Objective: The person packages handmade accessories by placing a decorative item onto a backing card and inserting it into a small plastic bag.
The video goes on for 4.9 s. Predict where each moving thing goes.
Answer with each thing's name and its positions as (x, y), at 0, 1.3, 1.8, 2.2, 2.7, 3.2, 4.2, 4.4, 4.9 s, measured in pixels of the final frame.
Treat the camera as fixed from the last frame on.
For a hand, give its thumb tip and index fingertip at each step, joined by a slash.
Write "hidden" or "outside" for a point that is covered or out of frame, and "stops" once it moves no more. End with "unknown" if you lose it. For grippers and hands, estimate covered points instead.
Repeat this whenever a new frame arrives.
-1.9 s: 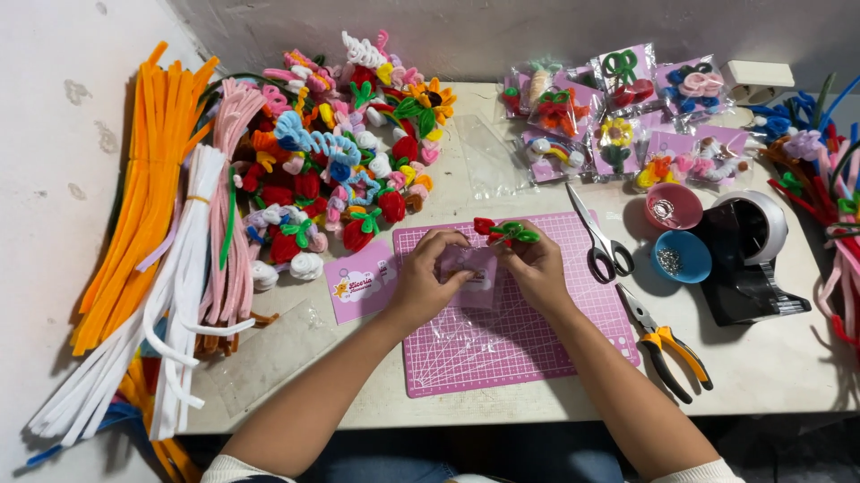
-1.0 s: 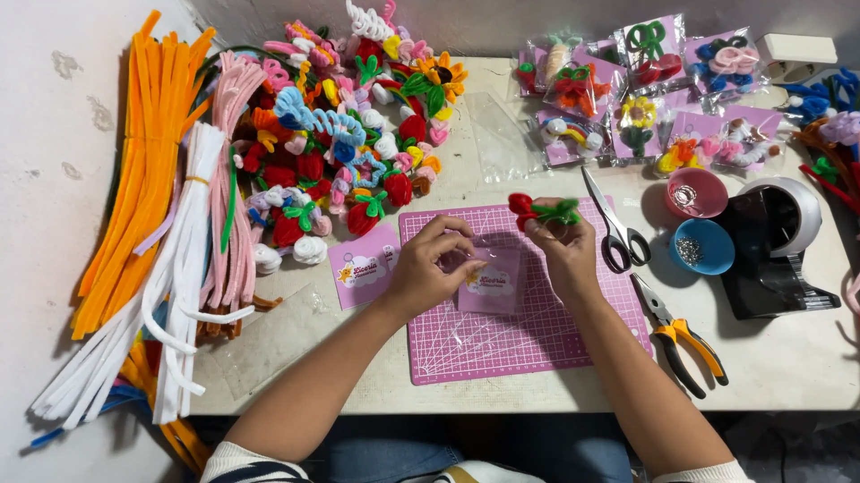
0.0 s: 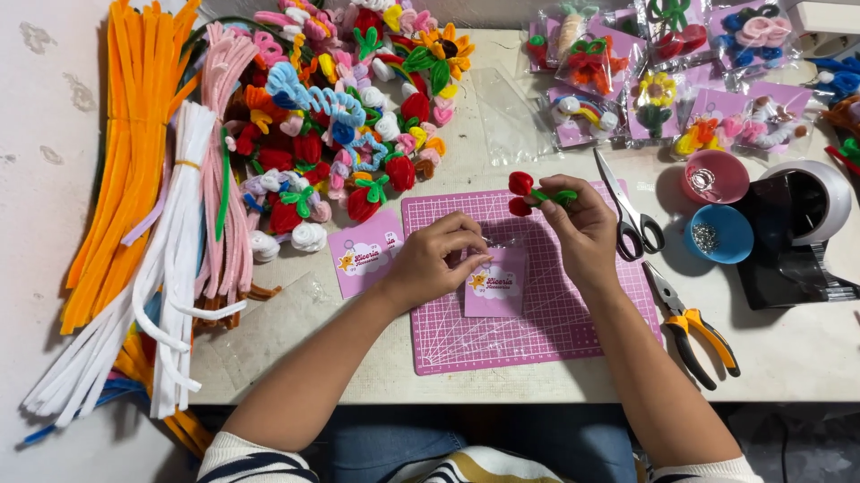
red and green pipe-cleaner cherry keychain: (536, 195) (502, 256) (512, 236) (507, 235) (496, 241) (484, 256) (487, 226) stops
clear plastic bag with pink backing card: (494, 282) (488, 289) (488, 268) (491, 264) (488, 264) (481, 267) (484, 226) stops
left hand: (487, 256)/(486, 253) (486, 246)/(474, 241) (494, 273)/(491, 220) (493, 268)/(497, 219) (491, 272)/(494, 220) (494, 273)/(499, 218) (485, 251)/(479, 182) (481, 250)/(478, 184) (478, 256)/(471, 200)
right hand: (542, 201)/(542, 182) (496, 256)/(490, 229) (510, 233)/(508, 219) (524, 221)/(511, 187) (517, 231)/(511, 223) (514, 250)/(506, 233) (527, 217)/(529, 221) stops

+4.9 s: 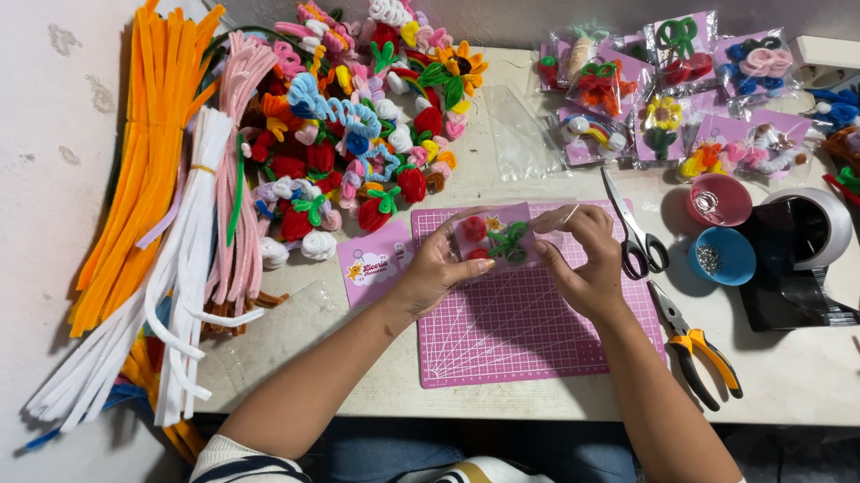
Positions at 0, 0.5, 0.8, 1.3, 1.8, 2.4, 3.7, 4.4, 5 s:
red and green pipe-cleaner cherry keychain: (493, 241) (487, 241) (478, 232) (498, 238) (506, 247) (509, 241) hidden (507, 258) (515, 251)
clear plastic bag with pink backing card: (493, 237) (491, 238) (482, 229) (497, 231) (502, 238) (506, 235) (498, 226) (505, 253) (511, 247)
left hand: (487, 270)/(480, 215) (484, 268)/(473, 217) (477, 255)/(468, 221) (489, 258)/(483, 205) (487, 244)/(485, 226) (478, 231)/(477, 227) (465, 233)/(453, 201) (478, 234)/(484, 227) (493, 252)/(480, 208)
right hand: (536, 237)/(540, 232) (541, 243)/(555, 231) (604, 223)/(616, 196) (547, 225)/(545, 221) (537, 237)/(534, 237) (541, 231)/(535, 230) (531, 237)/(523, 215) (536, 236)/(533, 227) (549, 221)/(545, 223)

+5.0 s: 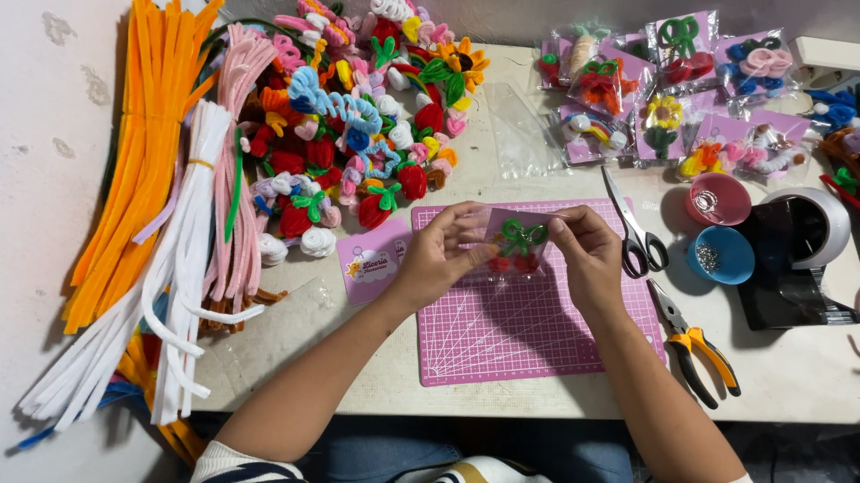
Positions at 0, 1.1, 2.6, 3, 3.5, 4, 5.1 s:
red and green pipe-cleaner cherry keychain: (516, 248) (511, 254) (492, 254) stops
clear plastic bag with pink backing card: (512, 244) (507, 250) (493, 252) stops
left hand: (495, 249)/(481, 205) (492, 250)/(490, 208) (494, 238)/(497, 271) (491, 236)/(497, 264) (491, 238)/(500, 261) (493, 240)/(503, 260) (484, 246)/(493, 252)
right hand: (550, 219)/(546, 220) (544, 222)/(541, 222) (502, 255)/(507, 239) (503, 257)/(506, 243) (501, 255)/(498, 238) stops

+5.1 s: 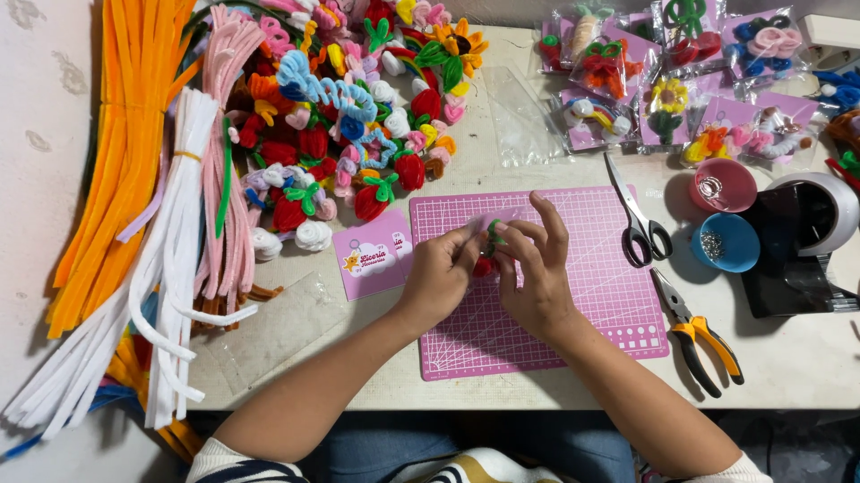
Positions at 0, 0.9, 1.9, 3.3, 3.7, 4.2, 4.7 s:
left hand: (485, 238)/(494, 244) (488, 230)/(499, 260) (481, 236)/(491, 238) (478, 243)/(493, 250) (489, 249)/(497, 235) (486, 228)/(493, 230) (488, 230)/(495, 251)
right hand: (502, 248)/(499, 227) (503, 247)/(502, 230) (501, 248)/(504, 225) (497, 247)/(534, 199) (498, 243)/(539, 201) (494, 251)/(534, 221) (491, 246)/(526, 218)

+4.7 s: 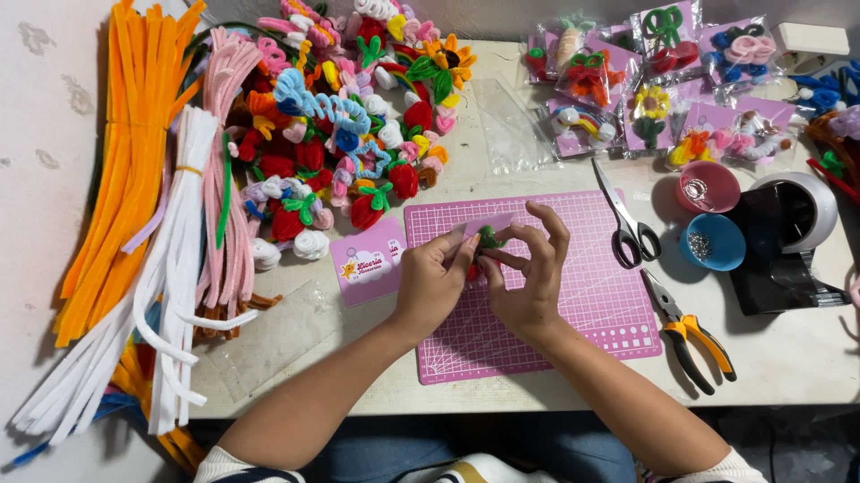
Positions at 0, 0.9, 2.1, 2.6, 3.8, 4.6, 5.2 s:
left hand: (478, 235)/(486, 254) (474, 236)/(477, 233) (481, 239)/(475, 270) (478, 234)/(468, 275) (475, 236)/(470, 267) (473, 215)/(471, 248) (478, 227)/(485, 229)
right hand: (483, 250)/(514, 222) (485, 257)/(518, 221) (478, 262)/(506, 231) (488, 258)/(522, 229) (473, 277)/(489, 226) (544, 230)/(551, 192) (506, 237)/(507, 235)

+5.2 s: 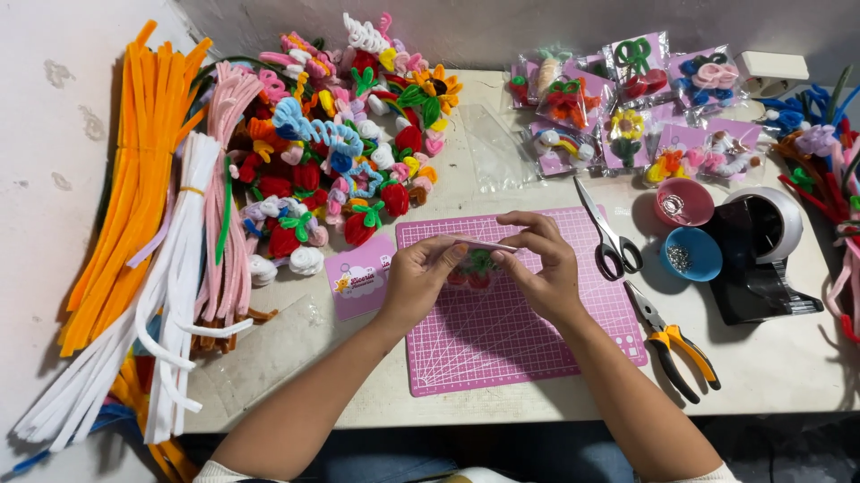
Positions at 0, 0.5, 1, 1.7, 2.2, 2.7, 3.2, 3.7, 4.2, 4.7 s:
red and green pipe-cleaner cherry keychain: (474, 267) (467, 270) (487, 269) hidden hidden hidden hidden hidden hidden (488, 228)
clear plastic bag with pink backing card: (476, 263) (468, 266) (488, 263) (483, 236) (478, 246) (474, 239) (477, 239) stops
left hand: (465, 243)/(472, 246) (449, 233)/(454, 247) (465, 244)/(460, 271) (459, 255)/(473, 280) (459, 247)/(469, 242) (453, 256)/(459, 239) (455, 258)/(462, 243) (462, 261)/(465, 243) (465, 262)/(465, 242) (471, 268)/(473, 246)
right hand: (492, 252)/(494, 251) (532, 243)/(512, 229) (503, 247)/(502, 248) (462, 283)/(464, 259) (501, 264)/(515, 230) (509, 249)/(554, 206) (490, 252)/(539, 211) (487, 252)/(531, 219) stops

